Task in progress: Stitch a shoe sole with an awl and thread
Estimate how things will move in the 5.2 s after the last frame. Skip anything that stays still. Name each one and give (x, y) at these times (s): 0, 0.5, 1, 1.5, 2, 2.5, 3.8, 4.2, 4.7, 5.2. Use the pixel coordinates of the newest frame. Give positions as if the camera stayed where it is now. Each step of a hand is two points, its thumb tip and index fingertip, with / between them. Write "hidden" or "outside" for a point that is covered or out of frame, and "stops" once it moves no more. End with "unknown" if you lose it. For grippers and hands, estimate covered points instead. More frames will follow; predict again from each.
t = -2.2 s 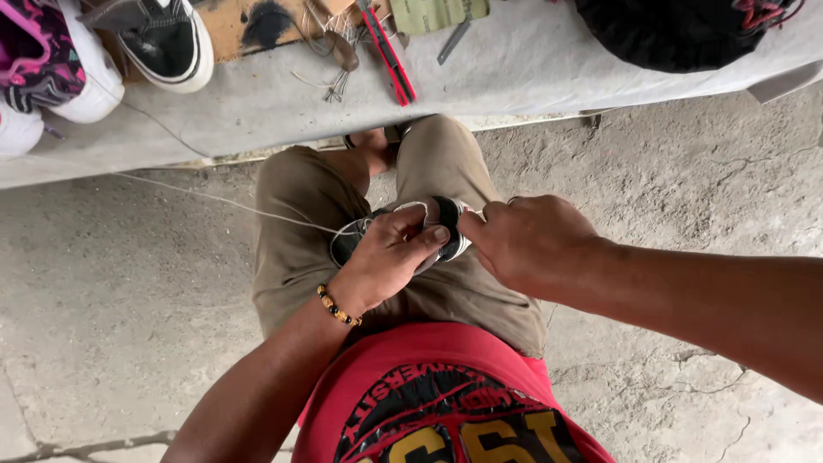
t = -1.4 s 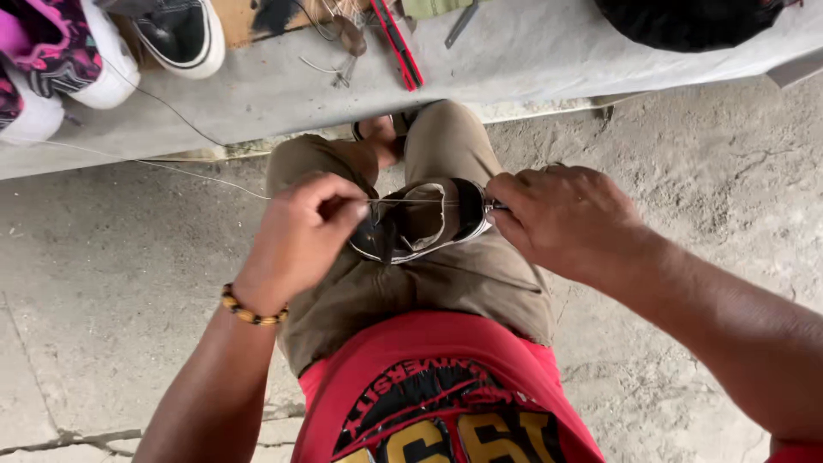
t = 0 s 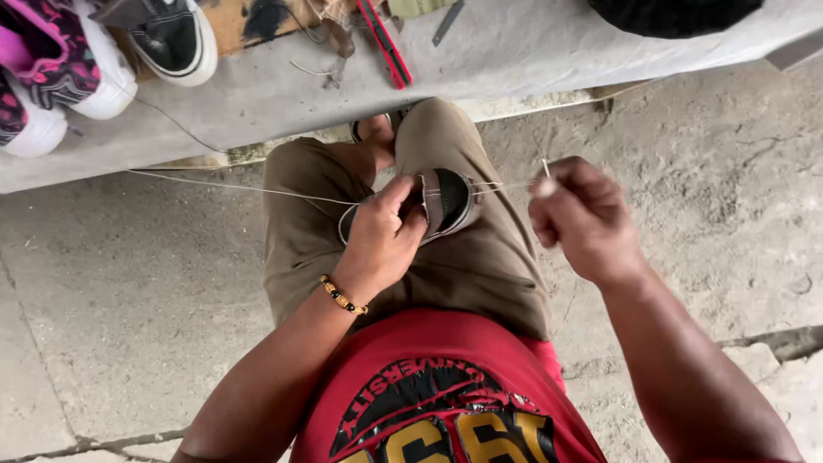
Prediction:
black and brown sneaker with white sole: (419, 206) (410, 220) (415, 217) (418, 220) (424, 208) (426, 201) (415, 213) (412, 217) (428, 224) (429, 221)
stitching awl with red and black handle: (549, 177) (505, 204) (518, 205) (559, 211) (554, 213) (547, 215) (501, 192) (523, 191) (515, 220) (522, 222)
long white thread: (283, 193) (256, 188) (269, 197) (277, 199) (272, 206) (270, 203) (273, 185) (259, 195) (280, 190) (282, 190)
left hand: (419, 210)/(426, 191) (342, 200)/(345, 185) (392, 211)/(393, 185) (440, 235)/(430, 215) (442, 212)/(431, 201) (450, 203)/(433, 205) (398, 204)/(373, 222) (366, 203)/(361, 205) (451, 195)/(442, 216) (442, 187)/(430, 214)
right hand: (542, 186)/(538, 192) (472, 214)/(496, 197) (501, 212)/(493, 194) (549, 223)/(531, 215) (500, 192)/(481, 150) (550, 178)/(520, 187) (450, 200)/(492, 196) (479, 197)/(495, 185) (520, 221)/(494, 194) (496, 213)/(478, 189)

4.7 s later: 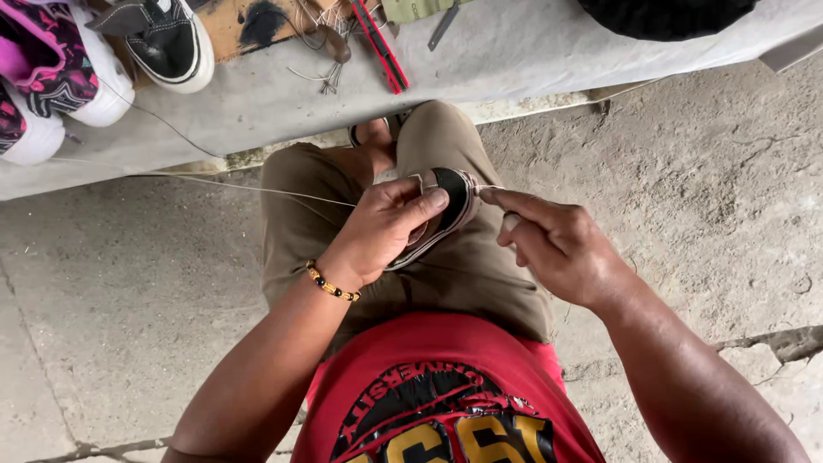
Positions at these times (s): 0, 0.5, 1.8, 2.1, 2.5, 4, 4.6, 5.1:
black and brown sneaker with white sole: (424, 225) (425, 222) (426, 197) (419, 190) (402, 215) (402, 215) (417, 208) (421, 200)
stitching awl with red and black handle: (512, 220) (519, 222) hidden hidden (486, 179) (481, 190) (475, 186) (521, 176)
long white thread: (276, 192) (278, 192) (271, 195) (270, 197) (249, 167) (249, 192) (269, 189) (280, 196)
left hand: (448, 195)/(439, 217) (439, 188)/(427, 214) (439, 198)/(427, 225) (440, 196)/(427, 222) (367, 217)/(360, 205) (372, 219)/(381, 210) (418, 203)/(431, 191) (421, 196)/(424, 185)
right hand: (516, 221)/(490, 194) (492, 214)/(474, 190) (467, 204)/(476, 202) (457, 203)/(464, 194) (478, 190)/(490, 169) (471, 190)/(491, 189) (472, 192)/(491, 185) (473, 199)/(520, 178)

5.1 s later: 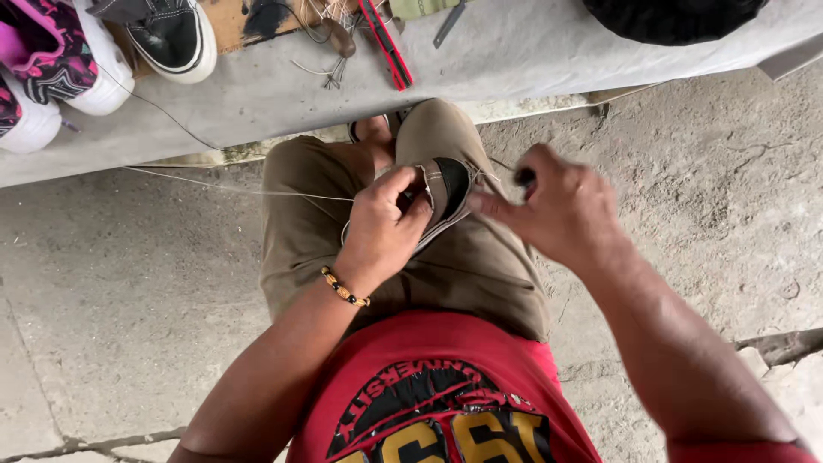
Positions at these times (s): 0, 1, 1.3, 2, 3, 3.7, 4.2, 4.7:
black and brown sneaker with white sole: (424, 199) (410, 214) (410, 214) (410, 214) (430, 206) (413, 212) stops
stitching awl with red and black handle: (525, 177) (514, 189) (516, 194) (675, 205) (509, 198) (527, 198) stops
long white thread: (283, 193) (263, 186) (260, 186) (265, 189) (275, 184) (264, 192) (256, 188) (250, 184)
left hand: (423, 195)/(427, 185) (351, 195)/(351, 185) (352, 197)/(354, 186) (362, 200)/(344, 218) (423, 202)/(412, 194) (379, 192)/(372, 197) (354, 206)/(359, 191) (375, 190)/(371, 186)
right hand: (477, 199)/(523, 180) (504, 192)/(500, 176) (497, 202)/(494, 180) (698, 202)/(706, 102) (455, 201)/(504, 194) (479, 199)/(497, 182) (489, 191)/(486, 194) (493, 189)/(494, 182)

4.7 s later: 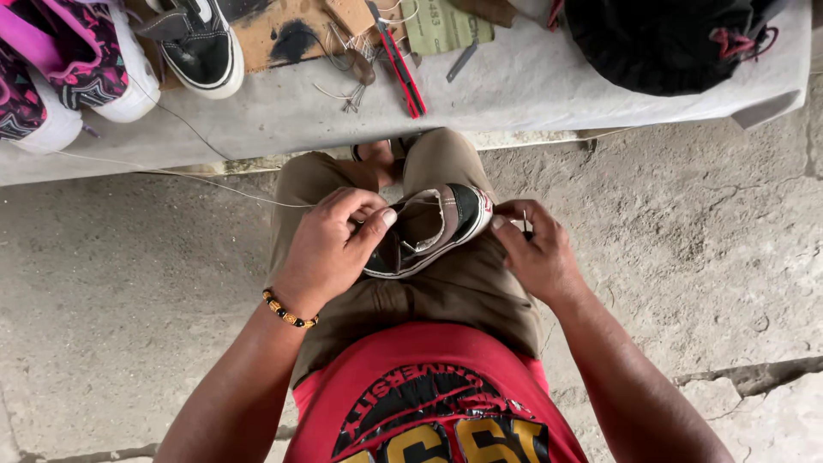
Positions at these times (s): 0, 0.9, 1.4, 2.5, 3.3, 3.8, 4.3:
black and brown sneaker with white sole: (424, 231) (425, 242) (416, 270) (427, 274) (429, 272) stops
stitching awl with red and black handle: (527, 231) (507, 227) (493, 244) (516, 254) (511, 249) (513, 245) hidden
long white thread: (270, 201) (276, 210) (273, 211) (296, 203) stops
left hand: (392, 214)/(387, 209) (412, 207)/(416, 204) (406, 245)/(394, 233) (455, 251)/(450, 244) (455, 248)/(449, 241) (450, 248)/(440, 246) (452, 253)/(444, 254)
right hand: (498, 219)/(498, 212) (453, 237)/(472, 180) (456, 242)/(470, 209) (505, 259)/(483, 231) (494, 245)/(477, 222) (499, 240)/(479, 221) (495, 233)/(487, 239)

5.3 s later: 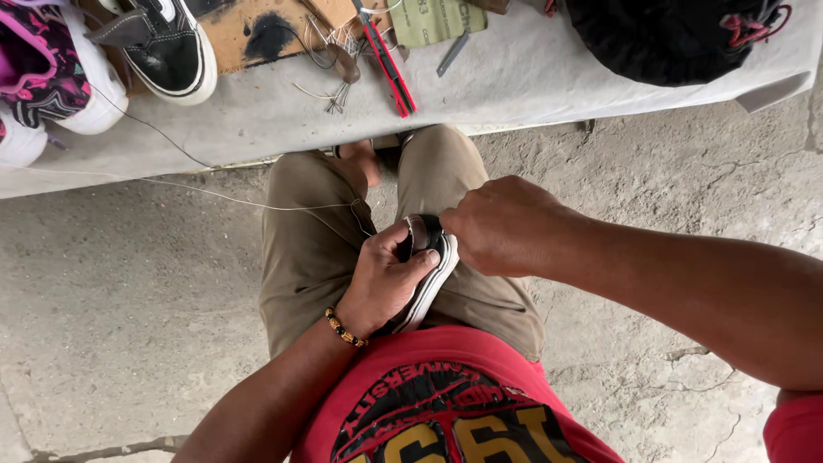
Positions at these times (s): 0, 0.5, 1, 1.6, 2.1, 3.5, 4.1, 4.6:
black and brown sneaker with white sole: (422, 273) (412, 276) (428, 246) (428, 242) (427, 236) (417, 253) (426, 249) (423, 248)
stitching awl with red and black handle: hidden hidden hidden (478, 225) hidden (489, 219) (487, 222) (520, 222)
long white thread: (280, 208) (280, 208) (280, 208) (280, 208) (280, 208) (259, 215) (273, 212) (277, 216)
left hand: (437, 250)/(430, 251) (427, 247)/(422, 248) (440, 240)/(443, 225) (448, 237)/(447, 226) (447, 230)/(442, 228) (410, 220)/(412, 215) (427, 220)/(437, 222) (425, 227)/(434, 217)
right hand: (461, 236)/(461, 237) (455, 236)/(448, 235) (497, 231)/(477, 222) (493, 234)/(485, 230) (463, 221)/(481, 226) (482, 229)/(495, 212) (478, 223)/(497, 216) (474, 232)/(532, 224)

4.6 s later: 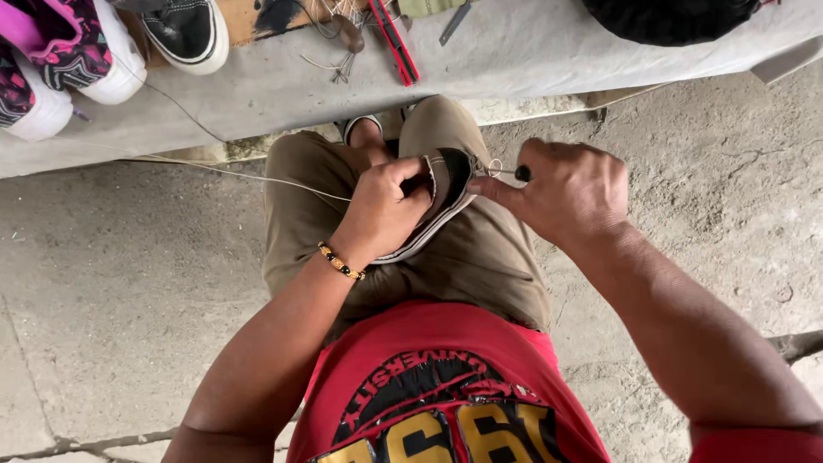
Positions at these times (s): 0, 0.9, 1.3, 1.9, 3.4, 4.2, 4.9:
stitching awl with red and black handle: (521, 174) (503, 191) (515, 183) (538, 194) (497, 176) (512, 194) (513, 199)
long white thread: (283, 181) (256, 184) (264, 186) (271, 190) (269, 191) (286, 182) (285, 183)
left hand: (428, 190)/(437, 181) (354, 179)/(363, 174) (357, 178)/(362, 177) (403, 185)/(387, 203) (394, 188)/(369, 210) (460, 185)/(455, 178) (444, 188)/(440, 184)
right hand: (474, 184)/(533, 178) (466, 193)/(494, 181) (505, 185)/(500, 168) (522, 202)/(503, 192) (456, 177)/(495, 183) (491, 196)/(487, 161) (492, 193)/(478, 167)

